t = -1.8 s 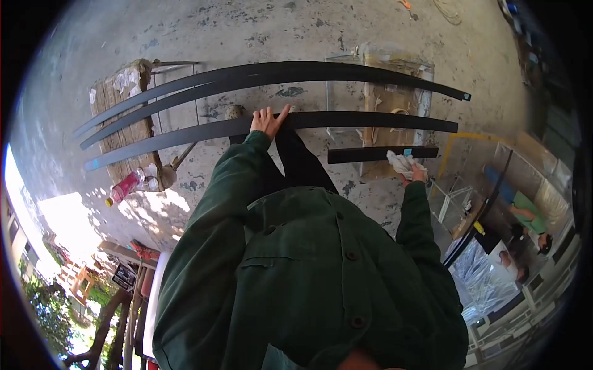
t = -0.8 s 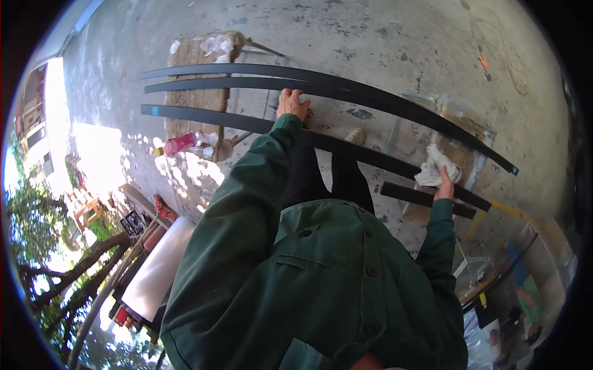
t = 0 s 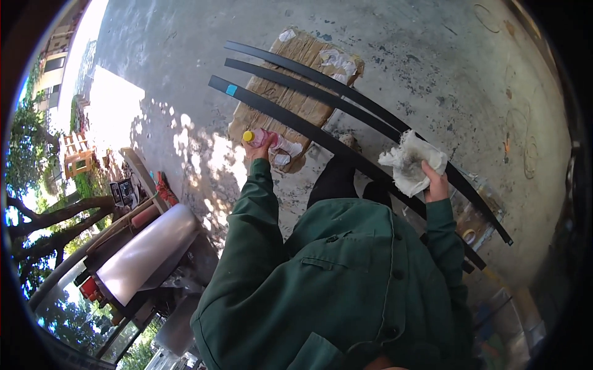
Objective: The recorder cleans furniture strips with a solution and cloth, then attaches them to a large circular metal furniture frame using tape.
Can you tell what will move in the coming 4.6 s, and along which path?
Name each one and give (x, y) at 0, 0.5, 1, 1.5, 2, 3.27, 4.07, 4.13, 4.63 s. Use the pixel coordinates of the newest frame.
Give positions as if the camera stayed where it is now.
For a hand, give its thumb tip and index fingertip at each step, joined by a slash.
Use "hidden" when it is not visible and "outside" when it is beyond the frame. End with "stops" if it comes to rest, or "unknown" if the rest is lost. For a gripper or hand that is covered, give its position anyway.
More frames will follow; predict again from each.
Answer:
stained white cloth: (411, 163) (396, 144) (398, 149) (391, 148) (391, 151) (433, 187) (425, 241) (427, 240) (468, 214)
pink-label bottle with yellow cap: (259, 139) (352, 141) (372, 155) (363, 145) (280, 123) (252, 129) (259, 131) (259, 131) (263, 132)
long black strip with small end sticker: (363, 117) (363, 117) (363, 117) (363, 117) (363, 117) (363, 117) (363, 117) (379, 136) (371, 126)
left hand: (272, 135)/(249, 132) (356, 163)/(352, 124) (365, 173)/(366, 140) (357, 162)/(352, 135) (293, 127)/(273, 113) (273, 136)/(255, 149) (357, 119)/(366, 111) (357, 121)/(367, 111) (380, 141)/(386, 131)
right hand: (424, 162)/(423, 152) (407, 142)/(404, 133) (408, 144)/(403, 136) (400, 140)/(394, 133) (414, 145)/(400, 138) (455, 193)/(448, 184) (438, 253)/(436, 241) (441, 251)/(439, 240) (454, 207)/(456, 204)

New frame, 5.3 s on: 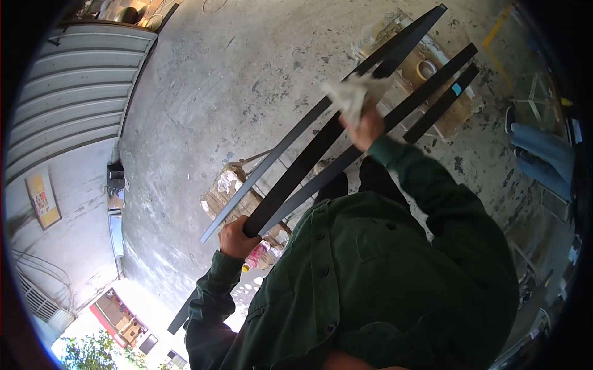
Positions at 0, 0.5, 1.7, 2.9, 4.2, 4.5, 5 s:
stained white cloth: (356, 94) (411, 51) (414, 53) (434, 36) (351, 144) (388, 105) (315, 167)
long black strip with small end sticker: (290, 180) (318, 164) (318, 160) (328, 158) (300, 202) (316, 197) (303, 207)
left hand: (259, 235)/(250, 226) (252, 250)/(244, 241) (211, 297)/(198, 280) (194, 269)/(190, 267) (206, 274)/(202, 265) (214, 280)/(212, 278) (200, 281)/(201, 282)
right hand: (343, 117)/(347, 100) (409, 61)/(409, 53) (406, 60)/(411, 53) (435, 41)/(437, 42) (337, 182)/(332, 150) (390, 115)/(382, 97) (309, 208)/(293, 182)

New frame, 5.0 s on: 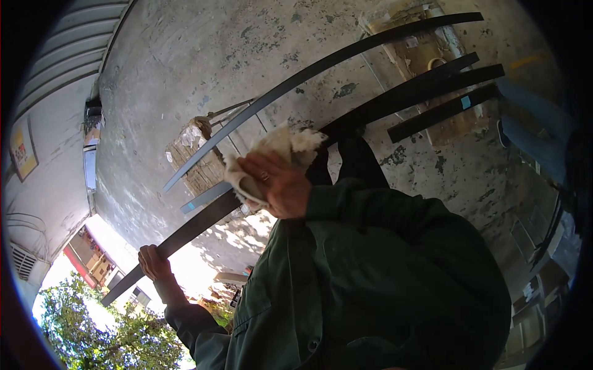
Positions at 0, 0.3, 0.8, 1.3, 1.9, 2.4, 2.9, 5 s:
stained white cloth: (271, 157) (356, 108) (456, 55) (472, 56) (269, 142) (262, 147) (165, 215) hidden
long black strip with small end sticker: (261, 179) (274, 173) (310, 149) (314, 145) (223, 173) (177, 207) (167, 206) hidden
left hand: (154, 249)/(155, 250) (153, 249)/(151, 251) (143, 251)/(142, 252) (140, 233)/(139, 231) (145, 228)/(144, 224) (139, 230)/(137, 234) (134, 228)/(130, 228) (286, 264)/(92, 199)
right hand: (257, 199)/(242, 172) (347, 128)/(349, 106) (452, 53)/(458, 53) (466, 56)/(475, 57) (265, 180)/(251, 149) (269, 155)/(253, 138) (177, 222)/(154, 219) unknown

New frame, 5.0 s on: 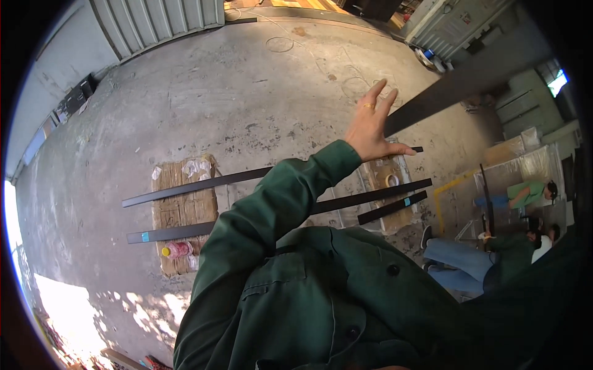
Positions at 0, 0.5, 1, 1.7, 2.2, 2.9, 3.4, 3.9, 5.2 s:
stained white cloth: hidden hidden (433, 166) (332, 177) (391, 160) (392, 162) (385, 166) (405, 159) (380, 159)
long black strip with small end sticker: hidden (365, 103) (318, 162) (285, 184) (293, 197) (288, 201) (288, 203) (285, 209) (264, 199)
left hand: (409, 155)/(395, 91) (408, 125)/(398, 101) (302, 168)/(306, 158) (224, 201)/(230, 187) (213, 219)/(219, 204) (201, 241)/(199, 227) (187, 236)/(189, 222) (160, 232)/(160, 223) (135, 227)/(140, 226)

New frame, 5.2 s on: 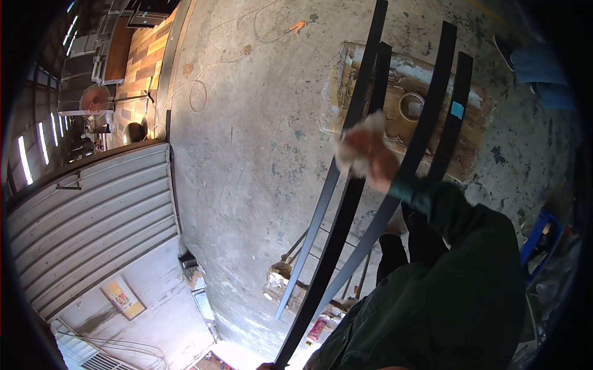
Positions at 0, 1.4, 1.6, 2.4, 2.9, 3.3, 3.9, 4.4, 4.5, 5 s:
stained white cloth: (359, 143) (372, 127) (379, 115) (348, 276) (340, 257) (396, 200) (413, 176) (351, 126) (332, 171) (308, 255)
long black strip with small end sticker: (335, 242) (348, 241) (345, 250) (304, 302) (286, 333) (332, 272) (356, 250) (371, 251) stops
left hand: (272, 367)/(275, 362) (275, 362)/(275, 360) (281, 368)/(279, 367) (279, 344)/(281, 338) (279, 342)/(273, 342) (337, 285)/(321, 279) (356, 261)/(342, 253) (299, 267)/(296, 267) (288, 268)/(283, 267) (291, 269)/(281, 267)
right hand: (359, 152)/(348, 141) (373, 132)/(367, 121) (379, 117)/(376, 107) (351, 265)/(346, 254) (325, 250)/(323, 240) (387, 180)/(385, 175) (407, 159)/(407, 159) (349, 144)/(351, 131) (343, 182)/(326, 174) (318, 263)/(301, 260)

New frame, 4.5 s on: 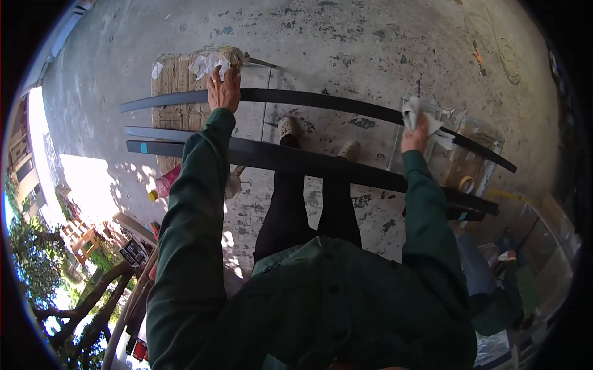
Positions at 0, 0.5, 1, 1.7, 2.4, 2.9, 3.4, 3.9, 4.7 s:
stained white cloth: (423, 118) (282, 98) (409, 119) (462, 146) (449, 134) (307, 128) (204, 142) (200, 150) (192, 162)
left hand: (239, 77)/(233, 68) (234, 81)/(230, 65) (234, 81)/(234, 65) (226, 77)/(229, 65) (274, 126)/(263, 112) (192, 179)/(160, 192) (180, 174)/(164, 162) (184, 209)/(174, 186) (191, 201)/(175, 184)
right hand: (409, 127)/(419, 111) (274, 116)/(267, 91) (403, 120)/(410, 112) (453, 146)/(466, 142) (442, 147)/(455, 139) (334, 122)/(320, 112) (204, 136)/(203, 129) (198, 143)/(197, 137) (189, 150)/(187, 150)

